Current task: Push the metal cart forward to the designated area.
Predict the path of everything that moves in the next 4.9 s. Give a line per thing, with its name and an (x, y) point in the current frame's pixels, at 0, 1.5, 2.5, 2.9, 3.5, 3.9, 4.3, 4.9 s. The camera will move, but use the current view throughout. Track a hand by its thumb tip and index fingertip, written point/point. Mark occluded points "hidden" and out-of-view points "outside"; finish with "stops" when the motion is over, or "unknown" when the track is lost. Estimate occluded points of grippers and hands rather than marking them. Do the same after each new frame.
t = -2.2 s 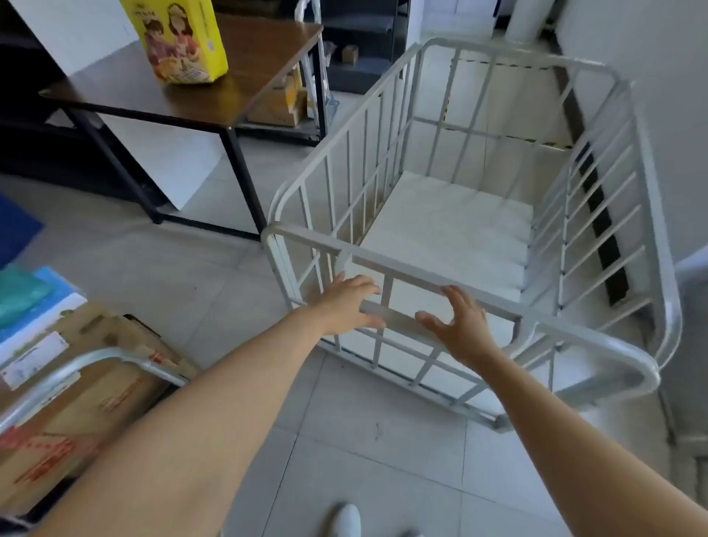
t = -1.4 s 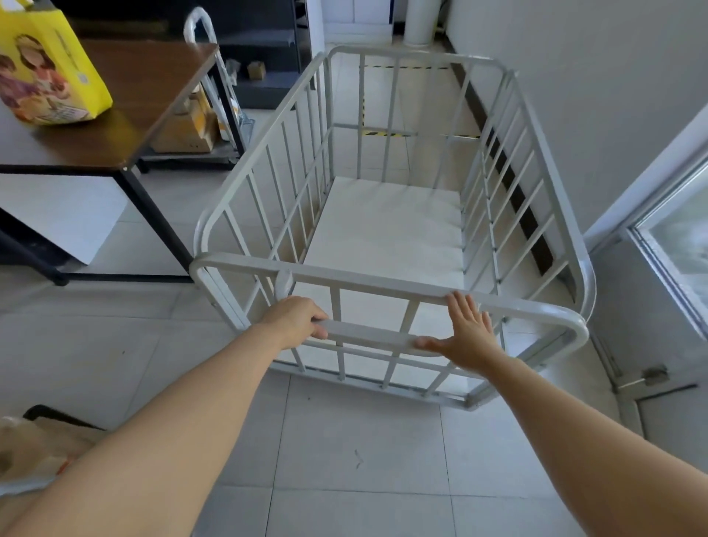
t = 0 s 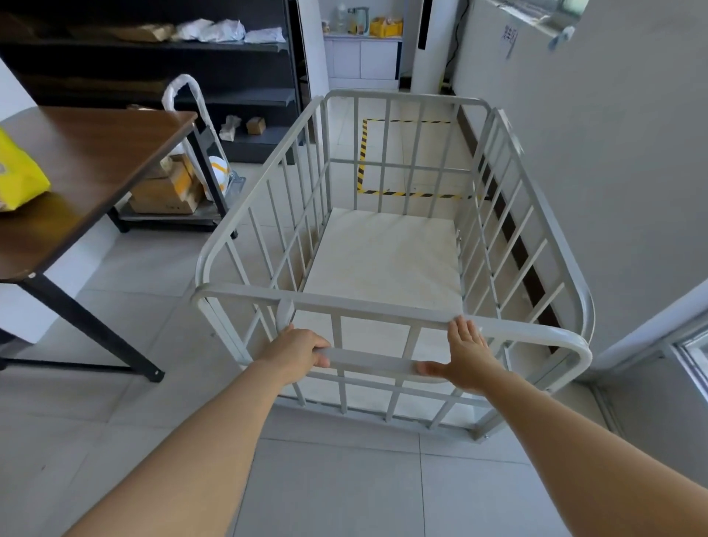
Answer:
white metal cage cart: (387, 260) (381, 123) (395, 84) (390, 74) (397, 63) (404, 55) (419, 51) (435, 45)
left hand: (323, 355)/(327, 359) (343, 168)/(338, 167) (356, 119)/(355, 121) (355, 103)/(357, 106) (363, 87)/(363, 88) (377, 78)/(376, 79) (393, 76)/(392, 76) (422, 70)/(420, 72)
right hand: (414, 364)/(454, 315) (392, 170)/(417, 156) (397, 120)/(417, 111) (391, 105)/(410, 99) (395, 89)/(413, 83) (407, 81)/(422, 75) (423, 76)/(436, 71) (449, 70)/(459, 64)

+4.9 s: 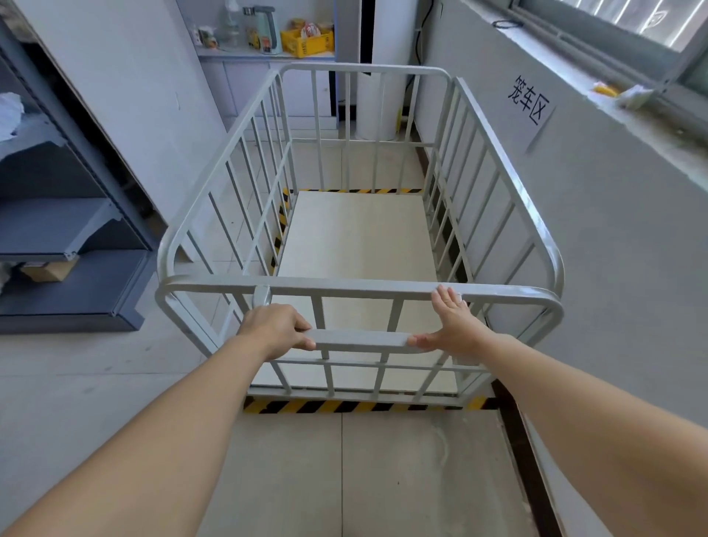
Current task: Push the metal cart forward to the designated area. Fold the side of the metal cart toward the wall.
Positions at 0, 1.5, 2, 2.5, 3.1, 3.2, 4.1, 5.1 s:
white metal cage cart: (358, 238) (393, 219) (395, 211) (398, 194) (450, 188) (449, 188) (468, 179) (474, 188)
left hand: (318, 339)/(314, 329) (353, 327)/(345, 322) (364, 310)/(354, 303) (354, 303)/(340, 302) (505, 251)/(485, 242) (511, 250)/(491, 242) (523, 258)/(514, 258) (485, 264)/(484, 264)
right hand: (407, 339)/(435, 287) (437, 320)/(457, 271) (445, 302)/(462, 258) (455, 273)/(459, 252) (562, 247)/(560, 250) (564, 245)/(566, 242) (550, 218)/(552, 230) (518, 229)/(532, 243)

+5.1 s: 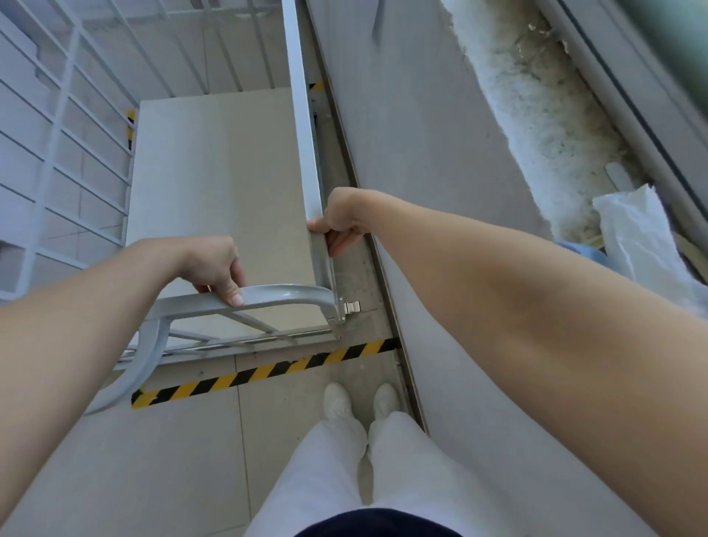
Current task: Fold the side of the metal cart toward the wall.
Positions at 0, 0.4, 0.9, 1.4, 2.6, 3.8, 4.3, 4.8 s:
white metal cage cart: (205, 183) (167, 188) (160, 187) (165, 183) (155, 186) (181, 199) (171, 212) (172, 205)
left hand: (237, 308)/(243, 301) (253, 300)/(251, 301) (252, 301)/(249, 300) (255, 299)/(253, 298) (256, 293)/(257, 296) (256, 292)/(259, 297) (248, 300)/(252, 304) (246, 300)/(251, 304)
right hand: (306, 224)/(325, 245) (293, 229)/(310, 249) (296, 229)/(312, 250) (303, 233)/(315, 249) (300, 235)/(311, 248) (298, 229)/(311, 254) (297, 240)/(310, 257) (292, 246)/(308, 260)

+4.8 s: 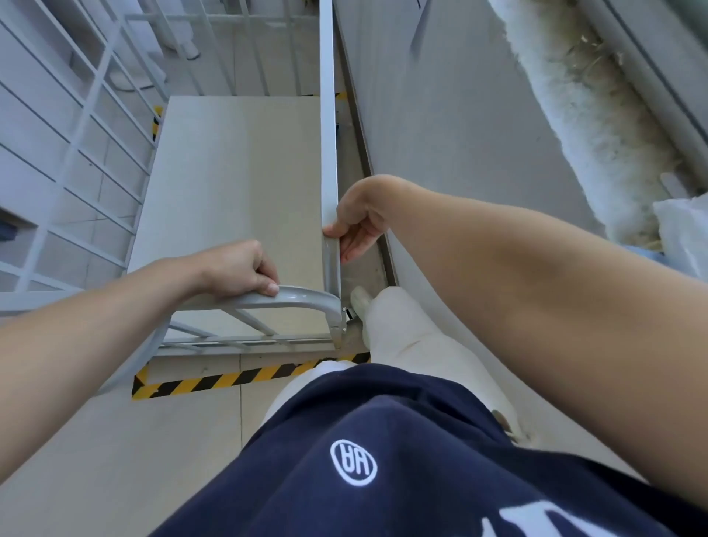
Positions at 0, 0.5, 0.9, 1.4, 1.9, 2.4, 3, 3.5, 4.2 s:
white metal cage cart: (216, 186) (212, 200) (206, 202) (210, 183) (208, 177) (207, 164) (210, 181) (208, 201) (219, 157)
left hand: (278, 288)/(282, 292) (275, 289)/(277, 293) (277, 292)/(279, 297) (276, 284)/(278, 292) (275, 291)/(277, 301) (272, 283)/(277, 289) (269, 283)/(274, 291) (268, 285)/(270, 292) (262, 292)/(265, 301)

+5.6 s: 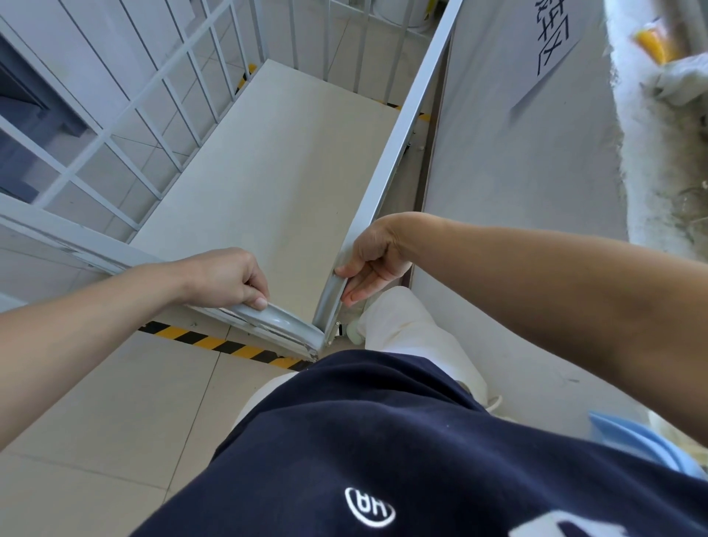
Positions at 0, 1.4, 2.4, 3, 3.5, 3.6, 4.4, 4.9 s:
white metal cage cart: (274, 177) (260, 180) (246, 177) (257, 182) (255, 171) (259, 163) (297, 114) (264, 145)
left hand: (267, 300)/(272, 307) (267, 299)/(269, 306) (237, 304)/(245, 311) (251, 298)/(258, 301) (252, 293)/(260, 298) (255, 288)/(262, 293) (296, 231)/(297, 235) (289, 238)/(285, 246)
right hand: (342, 280)/(343, 290) (342, 279)/(342, 290) (317, 287)/(320, 298) (328, 283)/(329, 292) (328, 279)/(331, 289) (331, 274)/(333, 284) (361, 220)/(364, 228) (355, 223)/(351, 236)

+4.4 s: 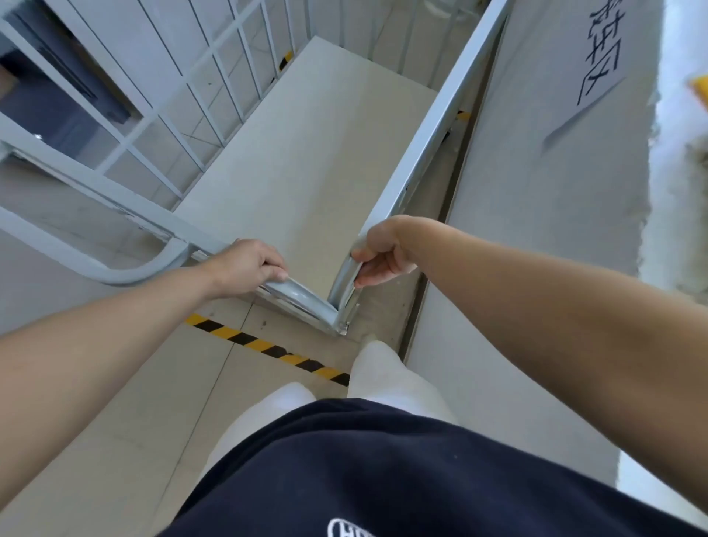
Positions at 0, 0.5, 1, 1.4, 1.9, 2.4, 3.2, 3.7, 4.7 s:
white metal cage cart: (297, 153) (260, 185) (242, 193) (238, 187) (222, 199) (197, 208) (201, 216) (207, 214) (221, 195)
left hand: (288, 270)/(291, 271) (280, 277)/(277, 283) (243, 286)/(247, 290) (227, 289)/(234, 292) (241, 280)/(246, 282) (208, 280)/(216, 282) (201, 280)/(208, 282) (205, 276)/(213, 277) (214, 271)/(222, 271)
right hand: (356, 261)/(357, 271) (349, 264)/(342, 280) (320, 271)/(310, 289) (304, 282)/(297, 296) (314, 273)/(309, 285) (287, 274)/(276, 291) (277, 277)/(272, 293) (280, 271)/(276, 290) (287, 266)/(285, 282)

